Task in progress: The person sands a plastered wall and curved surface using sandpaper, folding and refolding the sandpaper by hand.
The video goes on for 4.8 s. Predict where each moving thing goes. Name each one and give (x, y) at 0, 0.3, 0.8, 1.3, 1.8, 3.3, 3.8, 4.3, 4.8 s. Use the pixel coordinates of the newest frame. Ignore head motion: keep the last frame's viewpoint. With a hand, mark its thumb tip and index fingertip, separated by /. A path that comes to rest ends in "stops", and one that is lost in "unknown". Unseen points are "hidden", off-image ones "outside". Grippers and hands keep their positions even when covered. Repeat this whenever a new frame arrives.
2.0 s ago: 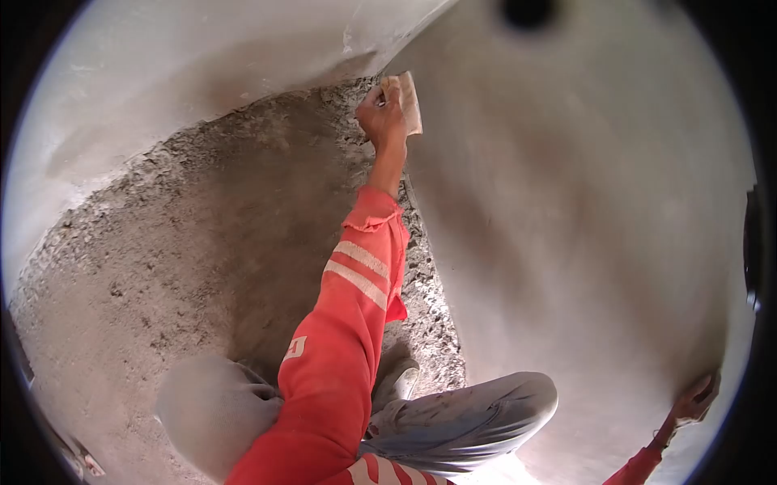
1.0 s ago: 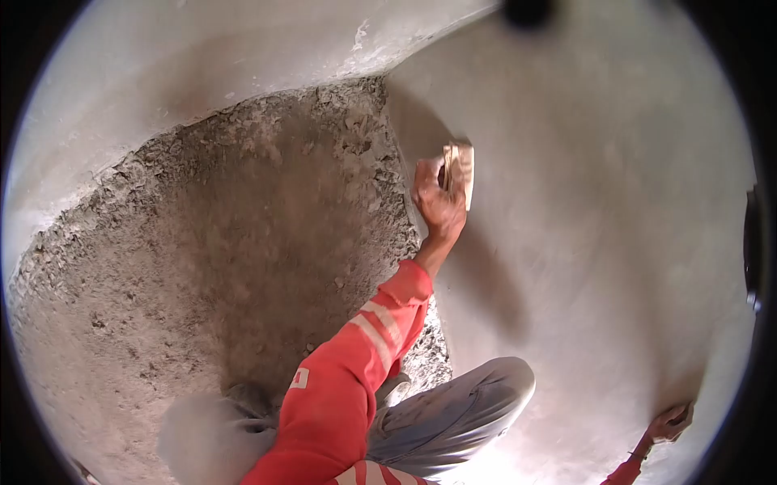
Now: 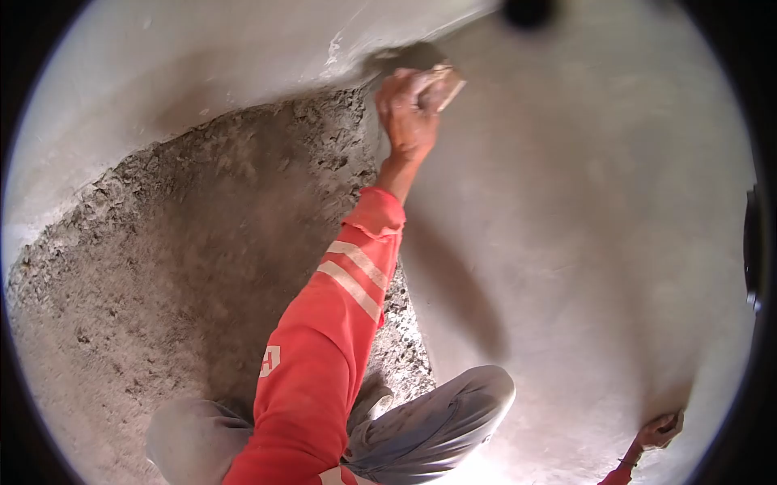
folded beige sandpaper: (442, 87) (432, 96) (440, 85) (460, 47) (492, 36) (447, 52) (465, 50) (495, 38) (468, 45)
left hand: (440, 81)/(434, 75) (430, 88)/(422, 82) (438, 80)/(431, 73) (454, 42)/(452, 31) (476, 30)/(477, 19) (440, 49)/(441, 41) (456, 45)/(457, 36) (479, 32)/(484, 24) (454, 43)/(456, 35)

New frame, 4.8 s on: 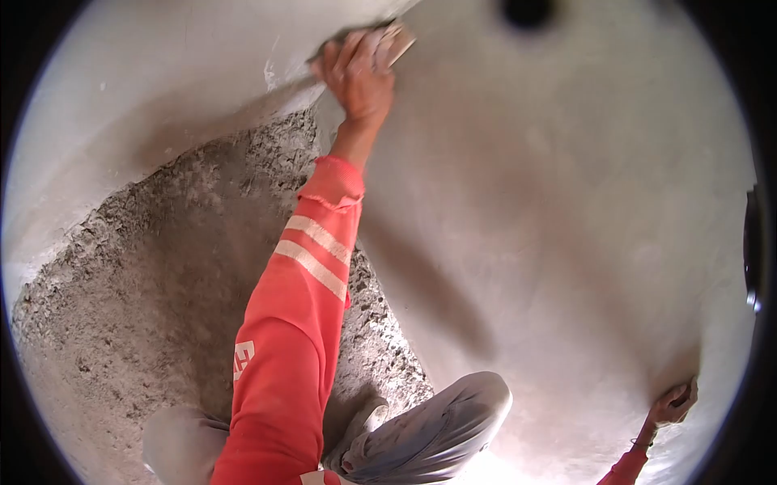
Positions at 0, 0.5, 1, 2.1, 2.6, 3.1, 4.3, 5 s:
folded beige sandpaper: (396, 42) (368, 74) (378, 71) (432, 44) (450, 17) (403, 81) (439, 247) (438, 231)
left hand: (382, 44)/(382, 36) (363, 70)/(363, 64) (369, 69)/(370, 62) (417, 41)/(421, 36) (436, 16)/(436, 13) (400, 77)/(393, 77) (440, 240)/(429, 237) (445, 228)/(433, 220)

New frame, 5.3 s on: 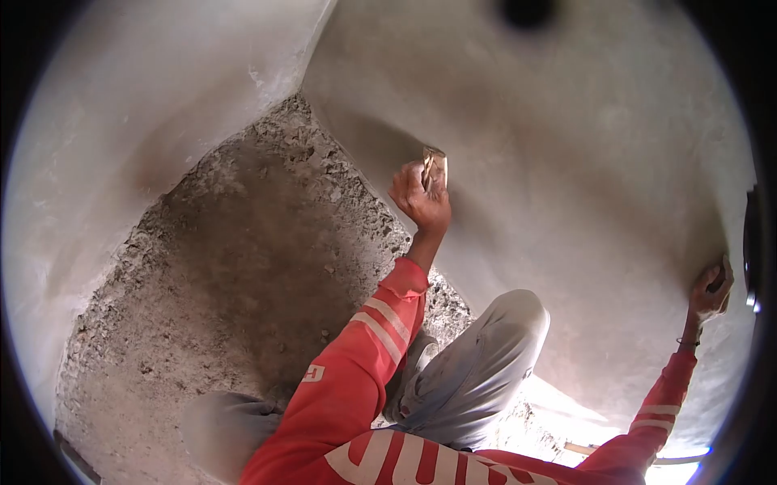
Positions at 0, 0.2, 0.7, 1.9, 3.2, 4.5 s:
folded beige sandpaper: (435, 172) (434, 165) (444, 180) (418, 133) (481, 229) hidden
left hand: (441, 167)/(429, 164) (441, 161)/(427, 157) (453, 173)/(436, 170) (415, 127)/(406, 138) (482, 227)/(473, 231) unknown

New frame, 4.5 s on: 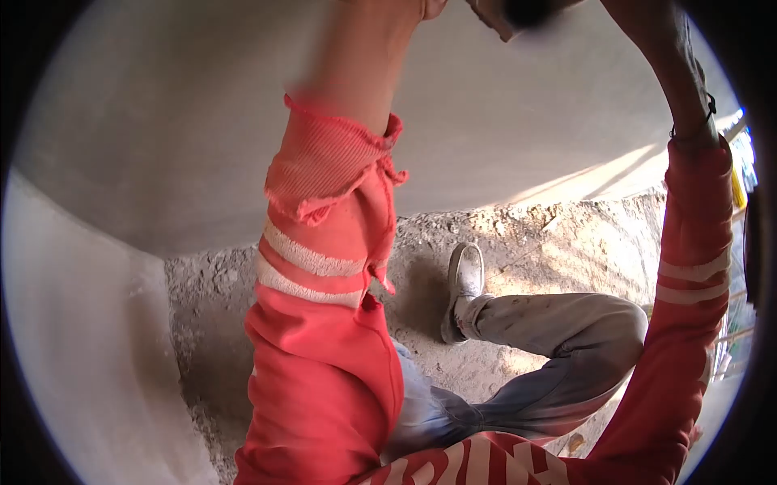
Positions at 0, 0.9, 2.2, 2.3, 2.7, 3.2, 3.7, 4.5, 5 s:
folded beige sandpaper: hidden outside outside (575, 2) (573, 7) (567, 10) (575, 13) (592, 6) (593, 1)

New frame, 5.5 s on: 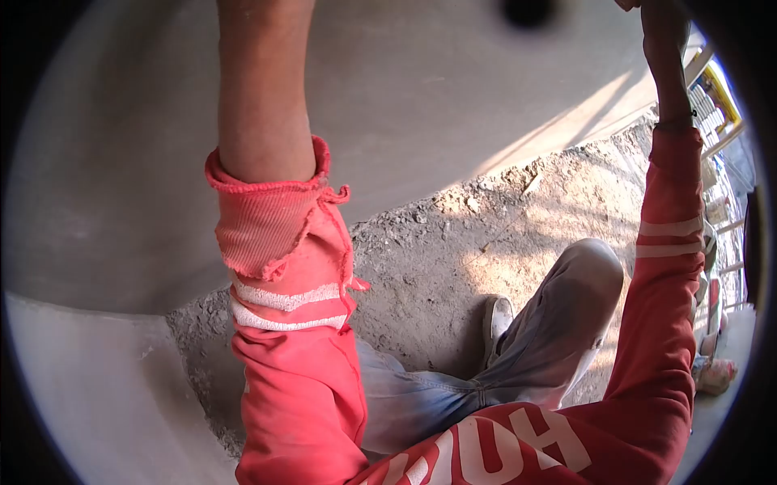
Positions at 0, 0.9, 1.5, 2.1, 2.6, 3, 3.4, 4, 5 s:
folded beige sandpaper: (473, 65) (463, 178) (471, 176) (458, 183) (438, 193) (479, 179) (442, 198) (467, 186) (472, 178)

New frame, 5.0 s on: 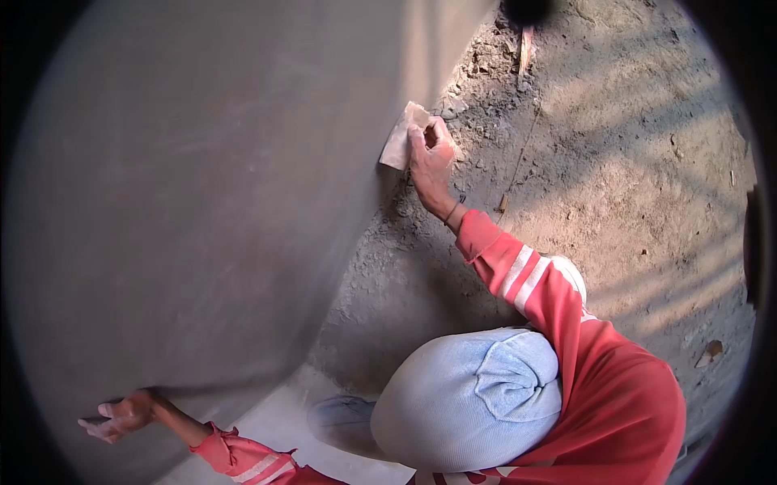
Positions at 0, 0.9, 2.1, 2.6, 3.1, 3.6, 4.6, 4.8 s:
folded beige sandpaper: (406, 136) (413, 121) (325, 218) (338, 202) (338, 212) (322, 211) (400, 208) (420, 191)
right hand: (408, 134)/(412, 136) (417, 118)/(417, 121) (336, 227)/(333, 214) (340, 221)/(333, 204) (343, 221)/(334, 208) (338, 218)/(330, 202) (397, 191)/(402, 190) (411, 168)/(420, 166)

